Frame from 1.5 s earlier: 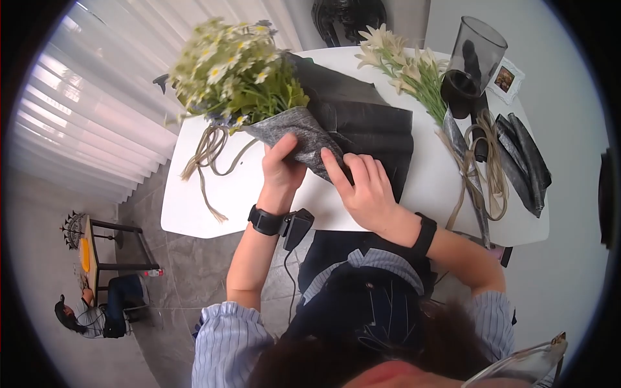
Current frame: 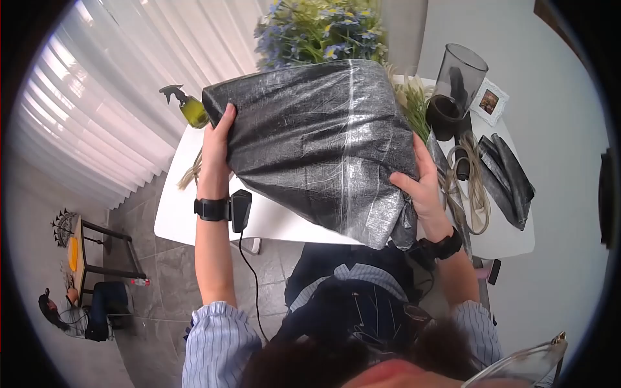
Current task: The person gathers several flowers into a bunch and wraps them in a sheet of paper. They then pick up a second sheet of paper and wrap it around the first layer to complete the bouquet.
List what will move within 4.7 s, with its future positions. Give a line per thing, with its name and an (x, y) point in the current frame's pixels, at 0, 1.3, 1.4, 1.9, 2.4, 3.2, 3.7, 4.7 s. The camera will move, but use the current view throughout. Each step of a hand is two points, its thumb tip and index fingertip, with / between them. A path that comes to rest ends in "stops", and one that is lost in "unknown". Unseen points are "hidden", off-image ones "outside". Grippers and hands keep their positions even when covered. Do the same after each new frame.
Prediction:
bunch of white and blue daisies: (320, 34) (328, 27) (329, 26) (328, 32) (318, 43) (308, 62) (306, 63) (299, 57)
silver-black wrapping paper sheet: (315, 145) (328, 133) (331, 135) (337, 141) (313, 154) (315, 178) (306, 177) (310, 134)
left hand: (231, 105)/(242, 105) (277, 104)/(273, 89) (239, 86)/(267, 92) (255, 98)/(245, 117) (272, 125)/(277, 110) (284, 146)/(263, 152) (274, 132)/(271, 133) (301, 192)/(268, 165)
right hand: (389, 175)/(405, 126) (358, 184)/(395, 139) (360, 183)/(399, 141) (367, 185)/(403, 148) (363, 191)/(395, 148) (370, 194)/(394, 144) (361, 195)/(388, 143) (370, 172)/(389, 134)

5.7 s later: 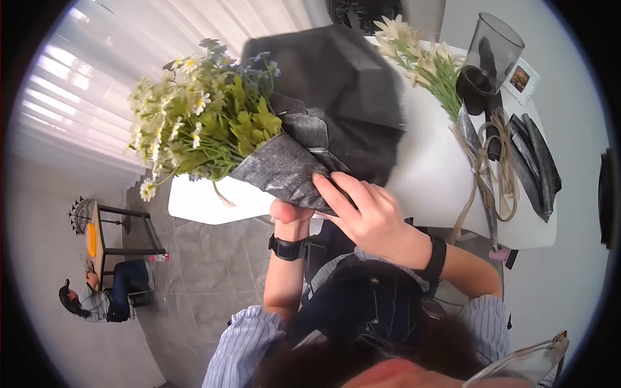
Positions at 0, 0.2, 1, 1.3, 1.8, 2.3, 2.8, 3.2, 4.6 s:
bunch of white and blue daisies: (204, 116) (187, 129) (256, 29) (289, 23) (266, 45) (355, 46) (422, 59) (409, 66) (161, 98)
silver-black wrapping paper sheet: (320, 121) (317, 124) (323, 134) (324, 147) (323, 170) (329, 123) (326, 136) (330, 143) (322, 123)
left hand: (275, 229)/(300, 161) (273, 231)/(296, 158) (245, 104)/(230, 93) (245, 131)/(242, 105) (268, 128)/(231, 99) (336, 170)/(277, 140) (320, 179)/(313, 167) (318, 185)/(313, 175) (280, 203)/(288, 140)
right hand: (334, 213)/(324, 182) (342, 207)/(319, 183) (356, 198)/(375, 143) (368, 197)/(387, 142) (367, 203)/(377, 148) (366, 160)/(393, 114) (370, 139)/(389, 117) (371, 131)/(382, 114) (316, 206)/(310, 152)

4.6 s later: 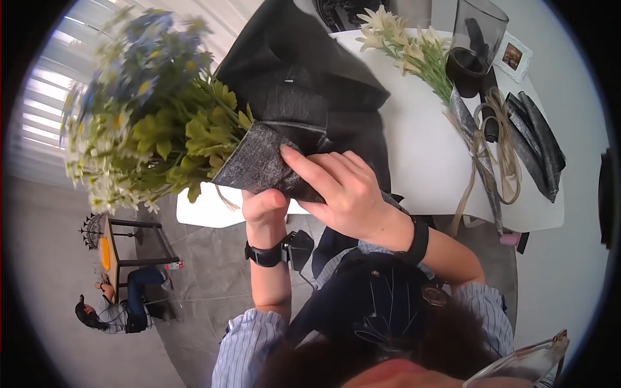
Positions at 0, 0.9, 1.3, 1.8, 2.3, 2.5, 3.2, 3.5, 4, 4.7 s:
bunch of white and blue daisies: (150, 116) (215, 151) (201, 151) (205, 139) (189, 131) (197, 135) (189, 147) (191, 125) (203, 110) (221, 81)
silver-black wrapping paper sheet: (301, 121) (329, 133) (307, 132) (309, 135) (285, 147) (289, 153) (289, 148) (277, 150) (281, 151) (304, 148)
left hand: (266, 201)/(271, 141) (279, 172)/(292, 144) (276, 190)/(284, 150) (291, 161)/(298, 145) (274, 151)/(263, 133) (259, 153)/(269, 136) (275, 144)/(271, 135) (264, 134)/(257, 130) (271, 147)/(270, 130) (291, 155)/(290, 121)
right hand: (306, 202)/(290, 151) (332, 180)/(317, 156) (327, 185)/(311, 160) (322, 173)/(320, 174) (339, 182)/(335, 157) (342, 190)/(342, 171) (337, 194)/(342, 160) (334, 190)/(341, 167) (350, 198)/(350, 193) (355, 214)/(348, 203)

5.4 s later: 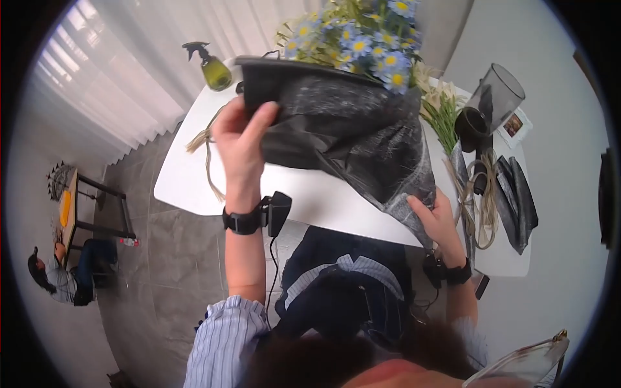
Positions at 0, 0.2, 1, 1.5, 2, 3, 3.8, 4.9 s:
bunch of white and blue daisies: (354, 41) (353, 42) (339, 39) (262, 49) (262, 59) hidden (353, 13) (263, 73)
silver-black wrapping paper sheet: (349, 136) (346, 136) (347, 129) (351, 138) (359, 136) (362, 135) (379, 125) (343, 168)
left hand: (269, 108)/(262, 93) (263, 134)/(238, 106) (235, 115)/(216, 113) (339, 139)/(320, 117) (333, 164)/(320, 137) (285, 59)/(276, 47) (346, 122)/(344, 104) (298, 128)/(289, 119)
right hand: (411, 199)/(411, 185) (412, 190)/(415, 176) (402, 191)/(416, 186) (352, 206)/(376, 183) (343, 205)/(369, 178) (411, 177)/(399, 160) (396, 161)/(408, 149) (467, 251)/(475, 247)

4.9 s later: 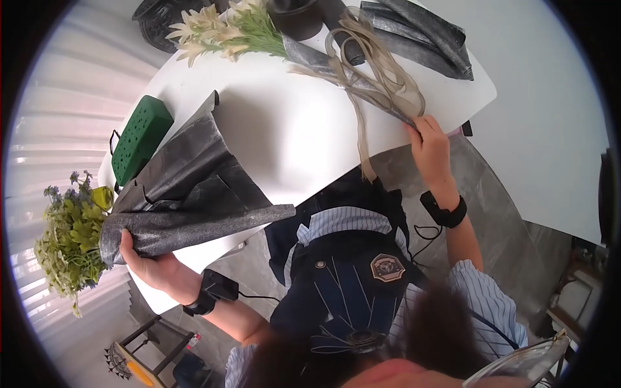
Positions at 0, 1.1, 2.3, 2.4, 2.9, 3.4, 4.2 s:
bunch of white and blue daisies: (73, 238) (77, 238) (64, 92) (74, 83) (98, 85) (84, 59) (95, 262)
silver-black wrapping paper sheet: (189, 199) (164, 201) (167, 230) (178, 234) (181, 224) (124, 220) (161, 214)
left hand: (121, 233)/(120, 222) (149, 221)/(137, 209) (113, 220)/(81, 178) (115, 213)/(100, 191) (107, 193)/(105, 185) (117, 251)/(115, 245) (170, 238)/(149, 217)
right hand: (401, 131)/(408, 118) (203, 241)/(185, 207) (175, 223)/(141, 177) (181, 202)/(147, 167) (187, 157)/(182, 157) (132, 112)/(136, 88) (178, 264)/(128, 230)

